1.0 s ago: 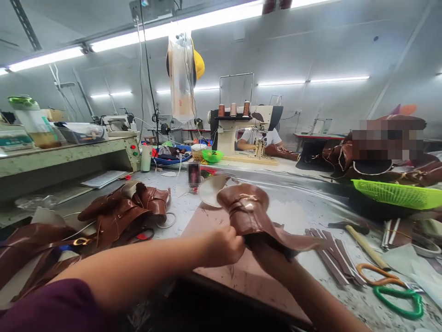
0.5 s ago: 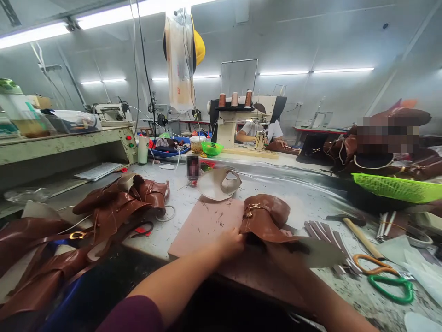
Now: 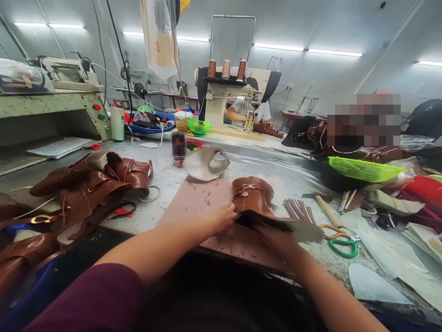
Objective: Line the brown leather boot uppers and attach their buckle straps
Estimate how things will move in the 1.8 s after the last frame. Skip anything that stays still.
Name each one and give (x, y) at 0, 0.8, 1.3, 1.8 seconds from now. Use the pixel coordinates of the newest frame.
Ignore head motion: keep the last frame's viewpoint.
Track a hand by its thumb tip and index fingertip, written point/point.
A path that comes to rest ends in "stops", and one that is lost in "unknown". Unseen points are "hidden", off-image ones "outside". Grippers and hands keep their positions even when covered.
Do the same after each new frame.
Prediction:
left hand: (230, 222)/(230, 223) (233, 224)/(244, 222) unknown
right hand: (255, 230)/(248, 224) (263, 238)/(250, 227) (249, 239)/(244, 233) (257, 239)/(268, 224)

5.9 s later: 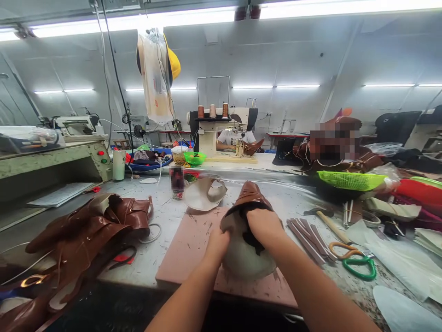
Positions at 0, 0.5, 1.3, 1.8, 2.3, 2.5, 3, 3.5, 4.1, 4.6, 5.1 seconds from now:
brown leather boot upper with black lining: (250, 217) (237, 232) (239, 231) (242, 232) (239, 229) (234, 228) (230, 227) (234, 229) (228, 233) (241, 232) (242, 231)
left hand: (234, 229)/(234, 218) (225, 249)/(228, 243) (223, 263)/(225, 271) (226, 258)/(222, 267) (213, 230)/(218, 220) (211, 229)/(216, 218) (223, 256)/(215, 253) (227, 252)/(225, 252) (223, 264)/(219, 251) (229, 270)/(228, 265) (228, 264)/(227, 263)

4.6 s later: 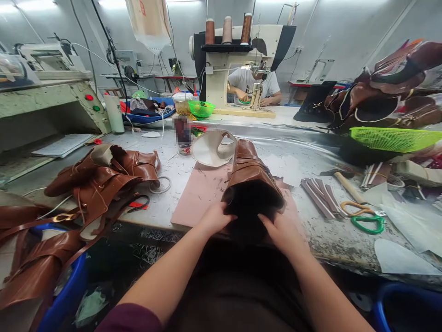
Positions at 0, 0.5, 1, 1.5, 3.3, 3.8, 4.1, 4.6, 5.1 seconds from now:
brown leather boot upper with black lining: (251, 187) (251, 186) (250, 185) (250, 183) (249, 183) (248, 184) (247, 183) (243, 182) (246, 202)
left hand: (236, 218)/(235, 214) (235, 213)/(234, 213) (234, 215)/(232, 213) (250, 267)/(258, 227) (249, 230)/(244, 202) (246, 209)/(247, 190) (240, 227)/(241, 201) (221, 191)/(221, 190) (241, 243)/(240, 239)
right hand: (260, 214)/(259, 216) (260, 213)/(258, 204) (259, 215)/(258, 208) (267, 211)/(262, 205) (251, 187)/(247, 183) unknown

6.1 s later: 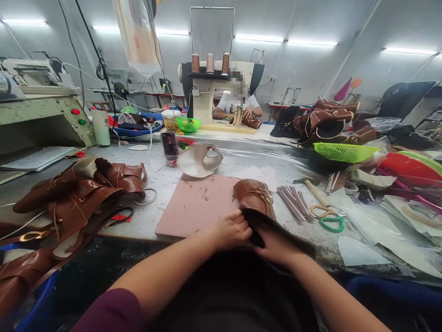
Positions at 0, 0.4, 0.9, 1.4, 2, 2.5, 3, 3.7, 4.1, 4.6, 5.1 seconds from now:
brown leather boot upper with black lining: (261, 212) (236, 200) (259, 212) (255, 204) (251, 202) (252, 203) (255, 203) (254, 204) (258, 204) (255, 205) (217, 189)
left hand: (250, 231)/(245, 232) (224, 224)/(221, 223) (246, 239)/(254, 224) (240, 233)/(240, 224) (239, 209)/(239, 213) (238, 217)/(237, 214) (250, 242)/(242, 218) (245, 264)/(249, 234) (251, 262)/(246, 225) (253, 258)/(250, 220) (210, 190)/(209, 188)
right hand: (250, 243)/(244, 217) (228, 232)/(222, 210) (251, 241)/(249, 216) (263, 243)/(255, 225) (253, 234)/(251, 223) (258, 241)/(255, 246) (263, 254)/(245, 235) (233, 201)/(230, 203) (254, 220)/(245, 212) (265, 252)/(250, 237) (276, 194)/(273, 192)

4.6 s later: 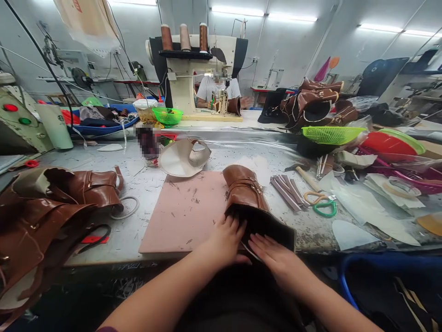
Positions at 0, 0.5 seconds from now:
brown leather boot upper with black lining: (250, 205) (206, 198)
left hand: (253, 264)/(246, 221) (198, 201)/(197, 196)
right hand: (266, 257)/(248, 242) (275, 196)/(271, 191)

